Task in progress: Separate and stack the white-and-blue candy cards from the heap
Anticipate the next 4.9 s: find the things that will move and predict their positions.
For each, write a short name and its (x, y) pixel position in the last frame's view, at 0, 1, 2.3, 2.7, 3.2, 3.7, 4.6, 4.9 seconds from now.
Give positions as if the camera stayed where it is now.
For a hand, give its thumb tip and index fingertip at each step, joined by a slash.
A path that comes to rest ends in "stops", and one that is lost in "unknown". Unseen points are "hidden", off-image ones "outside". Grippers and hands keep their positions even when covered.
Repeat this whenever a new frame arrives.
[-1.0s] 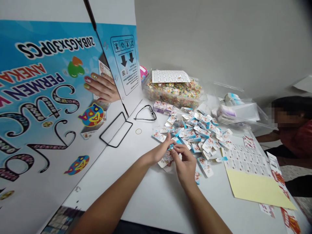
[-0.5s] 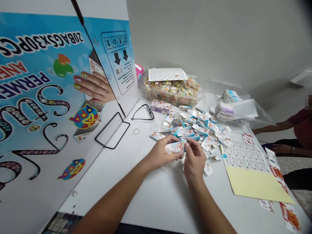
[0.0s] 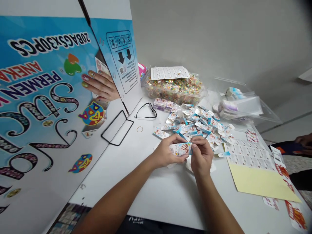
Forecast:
white-and-blue candy card: (181, 149) (180, 147) hidden (197, 170) hidden hidden hidden hidden
white-and-blue candy card: hidden hidden (170, 156) (167, 152) (180, 142) (177, 150) (171, 144) (172, 149)
left hand: (189, 157)/(186, 144) (188, 153)/(184, 142) (160, 123)/(155, 121) (158, 123)/(155, 122) (183, 140)/(186, 140) (182, 141)/(184, 155) (173, 136)/(178, 137) (173, 130)/(178, 142)
right hand: (194, 144)/(194, 145) (191, 142)/(193, 144) (180, 147)/(179, 139) (165, 160)/(167, 149) (178, 149)/(177, 145) (184, 150)/(185, 140) (173, 149)/(177, 135) (177, 147)/(178, 138)

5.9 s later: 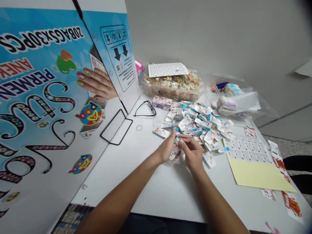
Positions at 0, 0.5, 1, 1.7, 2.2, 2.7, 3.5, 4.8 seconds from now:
white-and-blue candy card: (175, 147) (174, 147) (175, 149) (177, 149) (178, 152) (176, 150) (175, 148) (176, 135)
right hand: (180, 142)/(180, 142) (179, 143)/(178, 136) (182, 143)/(181, 135) (181, 149)/(179, 144) (183, 149)/(180, 147) (183, 145)/(179, 144) (181, 143)/(176, 141) (180, 136)/(180, 128)

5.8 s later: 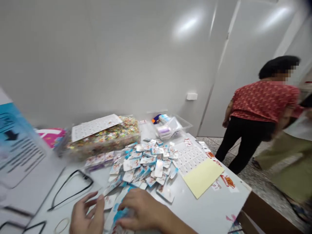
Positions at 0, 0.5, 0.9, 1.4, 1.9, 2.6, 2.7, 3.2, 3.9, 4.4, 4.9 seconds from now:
white-and-blue candy card: (147, 208) (160, 214) hidden hidden hidden hidden hidden hidden hidden hidden hidden
white-and-blue candy card: hidden (123, 212) (115, 206) (113, 214) (118, 215) (120, 222) (119, 221) (121, 221) (142, 218) (156, 216) (156, 216)
white-and-blue candy card: hidden hidden hidden hidden hidden hidden hidden hidden (120, 225) (120, 217) (122, 217)
right hand: (117, 224)/(121, 212) (121, 223)/(121, 220) (124, 217)/(120, 211) (122, 214)/(121, 208) (121, 216)/(116, 200) (124, 207)/(121, 202) (121, 210)/(117, 210) (121, 205)/(122, 210) (119, 220)/(126, 209) (125, 217)/(121, 215) (127, 216)/(122, 219)

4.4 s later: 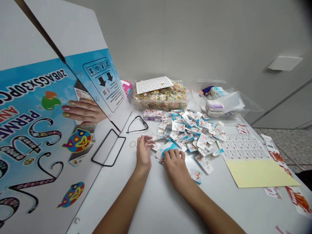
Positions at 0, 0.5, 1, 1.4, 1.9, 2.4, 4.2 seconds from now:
white-and-blue candy card: (164, 158) (165, 159) (167, 157) (170, 154) (170, 152) (173, 160) (166, 161)
left hand: (143, 135)/(148, 138) (149, 136)/(150, 138) (150, 136)/(152, 139) (172, 149)/(174, 146) (175, 158)/(175, 157) (174, 163)/(175, 170) (166, 150)/(168, 153)
right hand: (167, 160)/(165, 157) (169, 160)/(165, 160) (166, 162)/(166, 155) (171, 155)/(171, 150) (174, 163)/(169, 157) (170, 162)/(174, 170) (168, 160)/(164, 152)

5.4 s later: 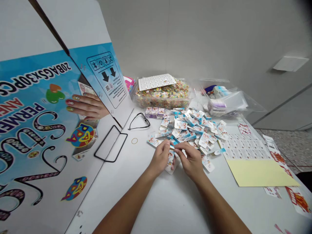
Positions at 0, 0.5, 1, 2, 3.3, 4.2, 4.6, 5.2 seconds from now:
white-and-blue candy card: (170, 158) (166, 153) (164, 155) (167, 160) (197, 172) hidden hidden hidden
white-and-blue candy card: hidden hidden hidden hidden (164, 161) (171, 177) (170, 171) (169, 153)
left hand: (172, 142)/(175, 147) (164, 138)/(166, 142) (160, 141)/(167, 144) (166, 142)/(172, 149) (146, 133)/(154, 135) (148, 134)/(153, 137) (148, 134)/(153, 136) (169, 139)/(179, 158)
right hand: (177, 150)/(174, 149) (205, 135)/(204, 132) (196, 140)/(193, 137) (171, 159)/(168, 156) (163, 171)/(167, 157) (168, 178)/(169, 161) (172, 162)/(173, 160) (180, 149)/(178, 142)

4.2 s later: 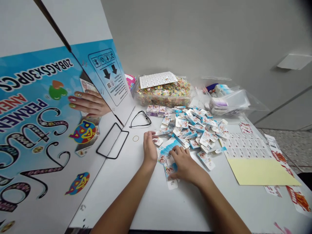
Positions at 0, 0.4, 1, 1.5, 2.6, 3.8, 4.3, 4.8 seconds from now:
white-and-blue candy card: (171, 174) (171, 169) (170, 150) (177, 150) (170, 156) (164, 153) (166, 155) (167, 156)
left hand: (149, 132)/(154, 134) (149, 131)/(154, 134) (170, 136)/(180, 155) (176, 146)/(183, 154) (169, 140)/(174, 148) (166, 144)/(172, 152) (166, 144)/(170, 150) unknown
right hand: (168, 175)/(170, 158) (172, 159)/(174, 157) (181, 147)/(179, 140) (179, 153)/(180, 148) (176, 151)/(176, 146) (189, 140)/(189, 146) (175, 154)/(171, 145) (172, 153)/(169, 146)

